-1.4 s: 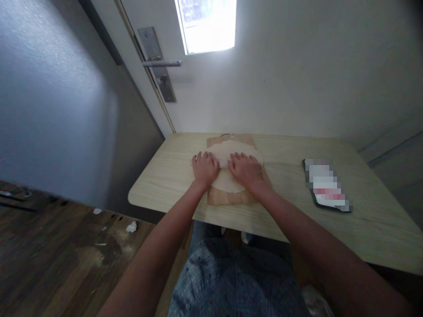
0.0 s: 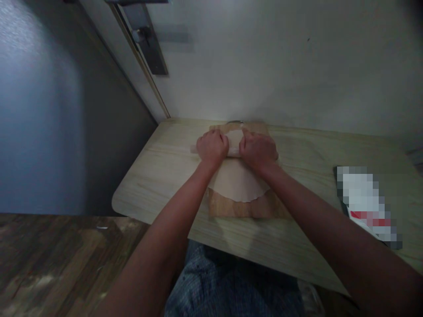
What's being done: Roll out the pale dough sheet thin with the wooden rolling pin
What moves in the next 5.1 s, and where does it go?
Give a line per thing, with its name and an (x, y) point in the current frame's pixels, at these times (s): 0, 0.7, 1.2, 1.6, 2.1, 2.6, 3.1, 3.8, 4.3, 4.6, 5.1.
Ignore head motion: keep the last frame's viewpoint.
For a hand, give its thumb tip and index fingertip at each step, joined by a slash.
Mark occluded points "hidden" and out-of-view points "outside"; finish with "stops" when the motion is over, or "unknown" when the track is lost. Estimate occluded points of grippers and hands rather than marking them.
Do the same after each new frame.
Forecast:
wooden rolling pin: (233, 151) (234, 141) (234, 144) (232, 153) (232, 149) (233, 137) (234, 136) (227, 154) (251, 155) (265, 155) (297, 157)
left hand: (221, 135)/(219, 135) (224, 117)/(221, 121) (222, 127)/(219, 131) (221, 145)/(218, 138) (222, 135)/(220, 131) (225, 114)/(222, 122) (225, 118)/(222, 123) (214, 168)/(211, 150) (189, 182)/(187, 182) (198, 177)/(196, 175) (211, 152)/(213, 152)
right hand: (244, 139)/(244, 130) (243, 119)/(244, 118) (242, 126)/(244, 130) (238, 147)/(239, 146) (239, 138)/(239, 134) (239, 118)/(241, 123) (238, 119)/(241, 125) (237, 161)/(235, 155) unknown

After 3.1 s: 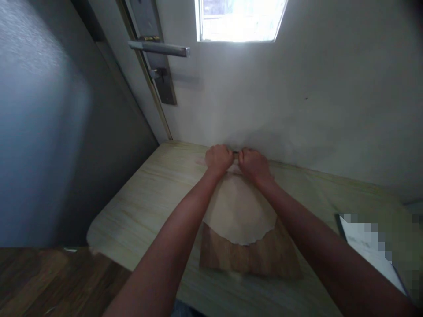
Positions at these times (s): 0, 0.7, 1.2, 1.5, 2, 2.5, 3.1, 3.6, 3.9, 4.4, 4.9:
wooden rolling pin: (235, 167) (227, 190) (252, 195) (268, 198) (302, 206) (299, 205) (302, 201) (295, 190) (249, 197) (243, 187) (245, 171)
pale round dough sheet: (239, 202) (239, 202) (239, 202) (235, 202) (239, 196) (212, 168) (228, 192) (235, 195) (242, 200) stops
left hand: (228, 150)/(224, 153) (212, 205)/(212, 184) (183, 219)/(182, 219) (194, 214)/(192, 212) (211, 187)/(213, 187) (270, 187)/(268, 182) (288, 217)/(275, 194) (287, 266)/(277, 227) (243, 206)/(242, 196) (234, 176)/(231, 165) (241, 148)/(232, 155)
right hand: (240, 153)/(242, 157) (237, 199)/(235, 190) unknown

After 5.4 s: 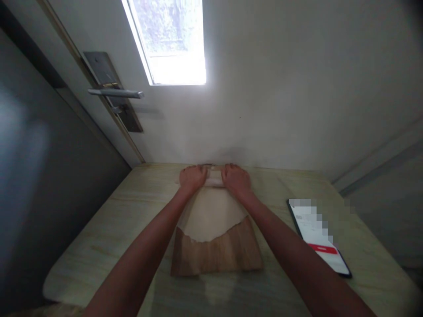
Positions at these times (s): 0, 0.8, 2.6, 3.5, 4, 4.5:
wooden rolling pin: (213, 182) (212, 192) (206, 187) (205, 198) (206, 190) (207, 197)
left hand: (207, 167)/(201, 171) (201, 185)/(197, 180) (182, 177)/(184, 179) (180, 203)/(179, 193) (185, 191)/(183, 191) (188, 201)/(180, 189)
right hand: (224, 170)/(226, 171) (222, 189)/(223, 183) (226, 179)/(225, 176) (229, 205)/(225, 195) (225, 191)/(227, 185) (227, 198)/(229, 188)

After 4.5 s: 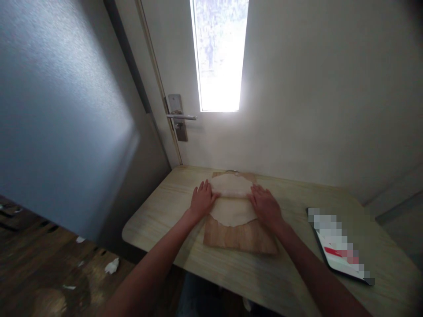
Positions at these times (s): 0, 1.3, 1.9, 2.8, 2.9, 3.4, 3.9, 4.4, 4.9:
wooden rolling pin: (233, 194) (233, 194) (233, 189) (234, 199) (235, 200) (235, 193) (233, 185) (234, 186) (235, 189)
left hand: (217, 194)/(211, 185) (224, 193)/(215, 188) (224, 177)/(221, 177) (223, 200)/(218, 189) (224, 205)/(218, 193) (225, 186)/(220, 179) (226, 171)/(220, 176) (224, 171)/(219, 178) (222, 183)/(219, 185)
right hand: (250, 196)/(251, 189) (248, 197)/(250, 192) (244, 184)/(248, 178) (247, 208)/(251, 197) (248, 213)/(252, 200) (246, 193)/(249, 186) (244, 176)/(247, 178) (244, 176)/(247, 180) (247, 187)/(248, 187)

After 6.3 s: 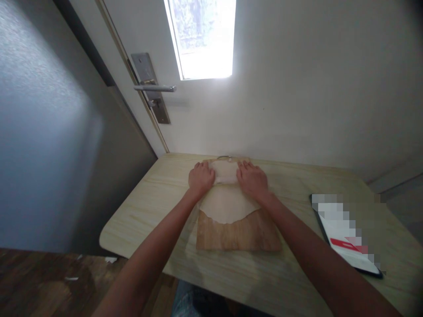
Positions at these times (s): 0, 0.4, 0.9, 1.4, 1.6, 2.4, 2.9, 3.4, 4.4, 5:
wooden rolling pin: (226, 179) (226, 177) (234, 184) (233, 184) (234, 183) (231, 183) (232, 185) (229, 186) (228, 175) (227, 180)
left hand: (211, 169)/(208, 168) (209, 164)/(207, 165) (213, 175)/(213, 172) (213, 175)/(213, 175) (213, 175)/(213, 175) (214, 176)/(213, 175) (214, 180)/(213, 175) (217, 180)/(215, 173) (211, 157)/(209, 162) (213, 168)/(210, 172)
right hand: (239, 170)/(238, 163) (239, 167)/(239, 158) (267, 169)/(255, 167) (260, 169)/(253, 164) (250, 173)/(247, 165) (241, 177)/(241, 166) (255, 179)/(253, 169) (240, 182)/(239, 172) (237, 158)/(241, 162) (237, 173)/(239, 169)

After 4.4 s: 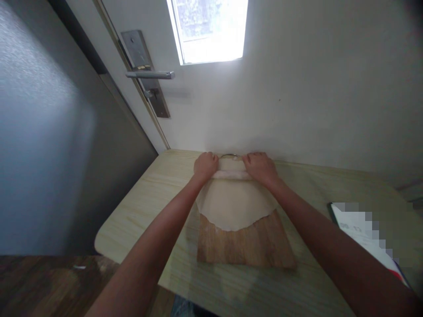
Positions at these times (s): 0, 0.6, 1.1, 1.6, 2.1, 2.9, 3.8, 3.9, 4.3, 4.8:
wooden rolling pin: (233, 175) (232, 182) (233, 196) (234, 211) (232, 207) (233, 221) (233, 243) (234, 241) (233, 213) (231, 208)
left hand: (215, 155)/(212, 160) (217, 168)/(214, 171) (217, 194)/(214, 183) (215, 222)/(213, 206) (214, 189)/(213, 185) (220, 207)/(218, 189) (220, 241)/(218, 215) (220, 239)/(219, 213) (223, 194)/(216, 181) (225, 187)/(217, 173)
right hand: (244, 157)/(248, 161) (244, 174)/(246, 169) (248, 200)/(247, 190) (255, 231)/(252, 212) (249, 193)/(249, 180) (250, 216)/(244, 199) (257, 256)/(246, 230) (256, 253)/(246, 228) (247, 203)/(244, 186) (240, 198)/(236, 184)

